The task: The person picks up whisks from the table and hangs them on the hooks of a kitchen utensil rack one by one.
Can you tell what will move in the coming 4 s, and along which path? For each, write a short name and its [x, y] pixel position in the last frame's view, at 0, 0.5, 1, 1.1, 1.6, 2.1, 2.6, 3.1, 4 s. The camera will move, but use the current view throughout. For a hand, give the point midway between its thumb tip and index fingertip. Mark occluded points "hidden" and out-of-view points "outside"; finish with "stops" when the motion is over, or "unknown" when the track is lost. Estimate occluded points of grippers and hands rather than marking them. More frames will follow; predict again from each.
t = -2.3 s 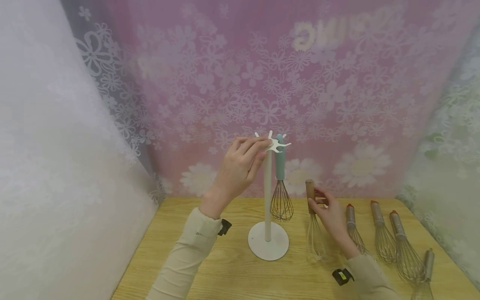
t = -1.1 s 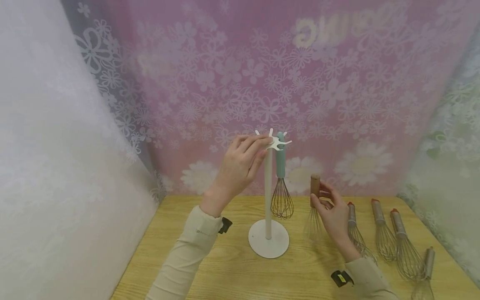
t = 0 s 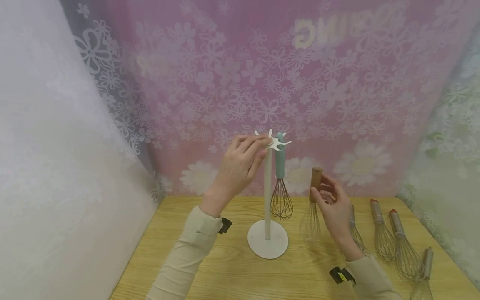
wooden-handled whisk: [313, 202] [313, 194] [309, 187] [307, 185] [302, 180] [294, 177] [288, 176] [288, 176] [289, 172]
right hand: [320, 183] [320, 173] [316, 164] [314, 162] [305, 156] [297, 155] [291, 156] [291, 156] [304, 156]

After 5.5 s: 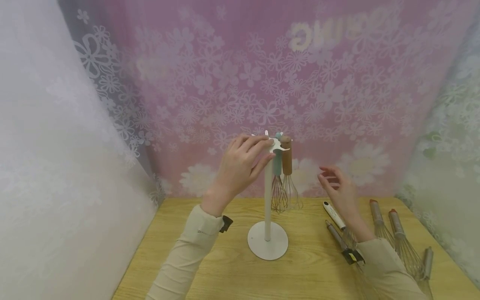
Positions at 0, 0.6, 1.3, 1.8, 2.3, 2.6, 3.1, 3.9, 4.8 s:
steel whisk with red cap: [345, 222] [345, 222] [345, 222] [345, 222] [345, 222] [338, 222] [336, 222] [328, 219] [313, 215]
right hand: [324, 172] [332, 179] [341, 188] [350, 202] unknown

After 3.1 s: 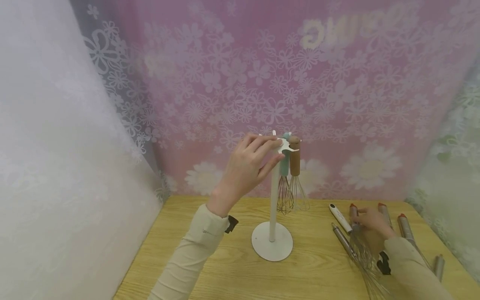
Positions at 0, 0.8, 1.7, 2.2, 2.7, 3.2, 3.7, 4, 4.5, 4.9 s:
steel whisk with red cap: [356, 231] [351, 225] [341, 221] [334, 218] [332, 215] [328, 213] [326, 211] [325, 212] [323, 209] [320, 205]
right hand: [358, 212] [351, 204] [343, 197] [338, 193] [337, 192] [334, 193] [331, 195] [329, 196] [326, 192] [325, 189]

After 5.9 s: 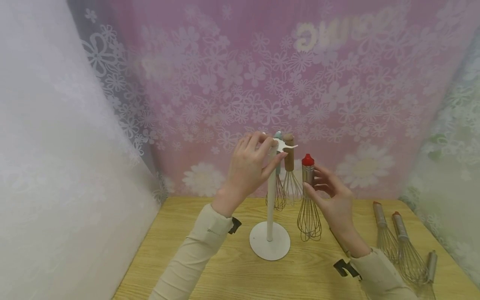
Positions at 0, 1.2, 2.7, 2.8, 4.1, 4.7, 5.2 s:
steel whisk with red cap: [308, 196] [303, 187] [292, 185] [292, 184] [290, 184] stops
right hand: [314, 176] [305, 165] [297, 166] [296, 167] [296, 169] [298, 168] [300, 168]

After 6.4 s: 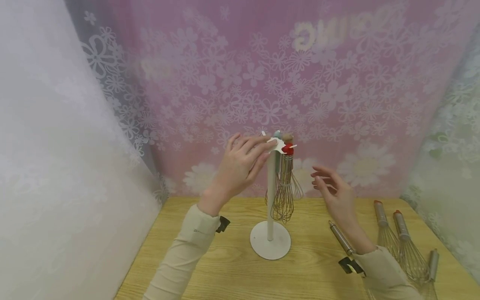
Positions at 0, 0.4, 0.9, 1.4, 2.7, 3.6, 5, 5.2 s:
right hand: [319, 173] [325, 176] [328, 179] [331, 181] [335, 195] [337, 212] [339, 229] unknown

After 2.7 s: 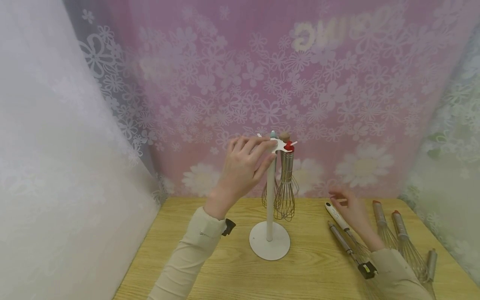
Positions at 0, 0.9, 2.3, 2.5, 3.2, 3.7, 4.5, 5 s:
right hand: [334, 195] [336, 212] [339, 229] unknown

